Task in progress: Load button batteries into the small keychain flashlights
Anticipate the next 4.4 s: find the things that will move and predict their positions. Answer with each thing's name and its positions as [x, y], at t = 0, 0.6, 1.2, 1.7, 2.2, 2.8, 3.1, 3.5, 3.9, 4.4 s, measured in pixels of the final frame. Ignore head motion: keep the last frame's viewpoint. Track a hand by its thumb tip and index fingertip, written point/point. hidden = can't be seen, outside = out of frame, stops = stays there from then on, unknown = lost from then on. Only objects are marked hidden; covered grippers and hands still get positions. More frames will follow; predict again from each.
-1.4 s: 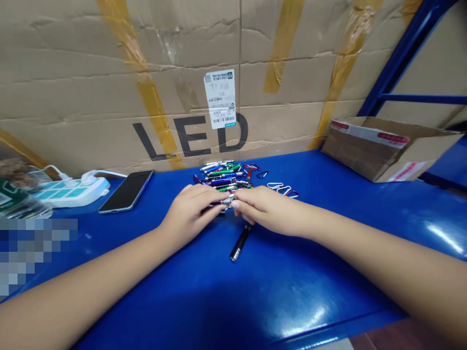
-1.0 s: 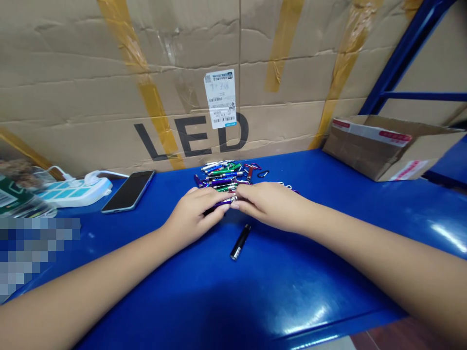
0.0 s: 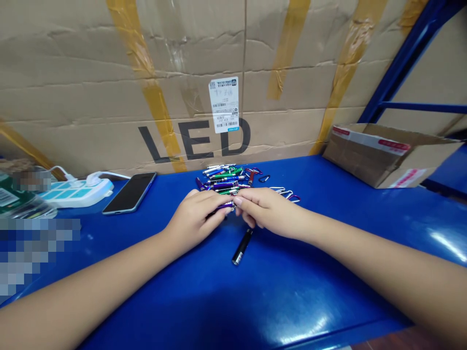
left hand: [228, 207]/[234, 200] [230, 210]/[235, 202] [229, 206]/[237, 202] [230, 209]/[235, 220] [226, 206]/[235, 203] [227, 203]/[231, 200] [226, 204]/[232, 201] stops
right hand: [233, 198]/[241, 214] [233, 204]/[243, 220] [238, 203]/[243, 203] [232, 217]/[246, 213] [235, 207]/[238, 210] [233, 202]/[240, 209] [242, 207]/[241, 208] [237, 205]/[241, 205] [231, 200]/[237, 216] [242, 202]/[241, 203]

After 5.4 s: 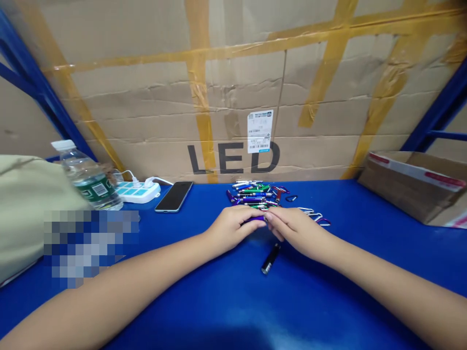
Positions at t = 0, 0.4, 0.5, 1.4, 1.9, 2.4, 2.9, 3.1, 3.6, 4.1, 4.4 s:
purple keychain flashlight: [256, 219] [255, 216] [256, 219] [256, 218] [258, 218] [258, 219] [255, 218] [255, 222] [266, 220] [266, 220] hidden
left hand: [265, 223]/[269, 219] [264, 219]/[268, 216] [264, 221]/[269, 217] [267, 221]/[274, 218] [266, 221]/[270, 216] [266, 224]/[269, 218] [268, 225]/[272, 218] [269, 229]/[274, 222] [205, 190]/[194, 183] [193, 191]/[180, 171] [194, 189]/[176, 171]
right hand: [266, 213]/[273, 231] [270, 218]/[273, 222] [273, 221]/[274, 225] [273, 218]/[278, 222] [267, 211]/[273, 229] [267, 214]/[273, 229] [275, 221]/[275, 224] [275, 224]/[274, 226] [288, 214]/[287, 219] [277, 217]/[280, 219] [243, 213]/[240, 212]

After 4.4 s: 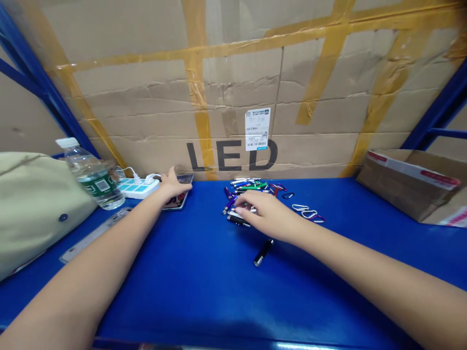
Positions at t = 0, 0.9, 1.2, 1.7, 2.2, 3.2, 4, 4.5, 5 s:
smartphone: [178, 193] [191, 185] [190, 184] [190, 184] [191, 184] [188, 186] [132, 215] [92, 235] [87, 229]
left hand: [192, 186]/[175, 168] [186, 164]/[191, 165] [187, 163]/[193, 165] [186, 164]/[191, 165] [187, 161]/[191, 163] [202, 176]/[188, 165] unknown
right hand: [236, 209]/[234, 208] [194, 183]/[191, 188] [195, 186]/[194, 188] [194, 190]/[194, 189] [191, 197]/[195, 190] [194, 187]/[190, 186] [195, 173]/[192, 175] [218, 174]/[214, 176] [265, 197]/[256, 190]

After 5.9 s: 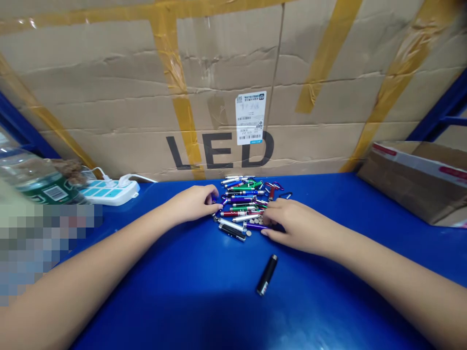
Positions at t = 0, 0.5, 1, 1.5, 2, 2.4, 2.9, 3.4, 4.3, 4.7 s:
dark blue keychain flashlight: [218, 199] [215, 199] [229, 190] [243, 226] [241, 222] [240, 221] [240, 220] [238, 216] [240, 220] [240, 221]
left hand: [223, 205]/[218, 201] [208, 197]/[215, 193] [225, 190]/[225, 186] [256, 238]/[266, 217] [254, 230]/[257, 219] [254, 229]/[255, 214] [254, 229]/[254, 211] [248, 221]/[251, 206] [251, 229]/[252, 206] [252, 228]/[252, 208]
right hand: [264, 229]/[268, 228] [267, 225]/[269, 224] [271, 213]/[270, 216] [269, 218]/[262, 219] [264, 210]/[262, 208] [257, 217]/[250, 215] [257, 218]/[251, 212] [277, 216]/[276, 218] [256, 224]/[247, 219] [259, 229]/[254, 228]

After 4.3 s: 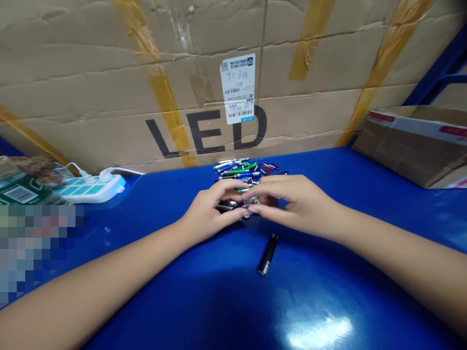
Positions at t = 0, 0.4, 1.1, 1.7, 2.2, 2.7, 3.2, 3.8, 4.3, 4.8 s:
left hand: [247, 212]/[247, 187] [249, 211]/[247, 189] [250, 211]/[249, 193] [251, 212]/[251, 197] [251, 217]/[254, 197] [251, 215]/[252, 200] [249, 208]/[250, 193] stops
right hand: [252, 206]/[243, 201] [257, 211]/[250, 211] [270, 203]/[265, 205] [272, 203]/[273, 208] [255, 193]/[265, 199] [243, 200]/[257, 206] [253, 190]/[250, 194] [272, 198]/[271, 205] [265, 202]/[268, 201] unknown

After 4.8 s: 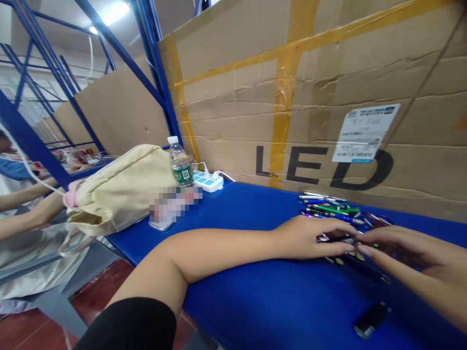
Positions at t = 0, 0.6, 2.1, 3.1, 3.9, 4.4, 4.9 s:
dark blue keychain flashlight: [336, 238] [335, 237] [321, 214] [294, 188] [334, 226] [339, 234] [333, 229]
silver flashlight end cap: hidden hidden hidden [307, 220] [357, 227] [351, 236] [351, 231]
left hand: [356, 252]/[363, 238] [354, 248]/[357, 234] [335, 219]/[338, 209] [303, 189]/[305, 182] [342, 233]/[361, 224] [343, 238]/[357, 236] [345, 234]/[358, 235]

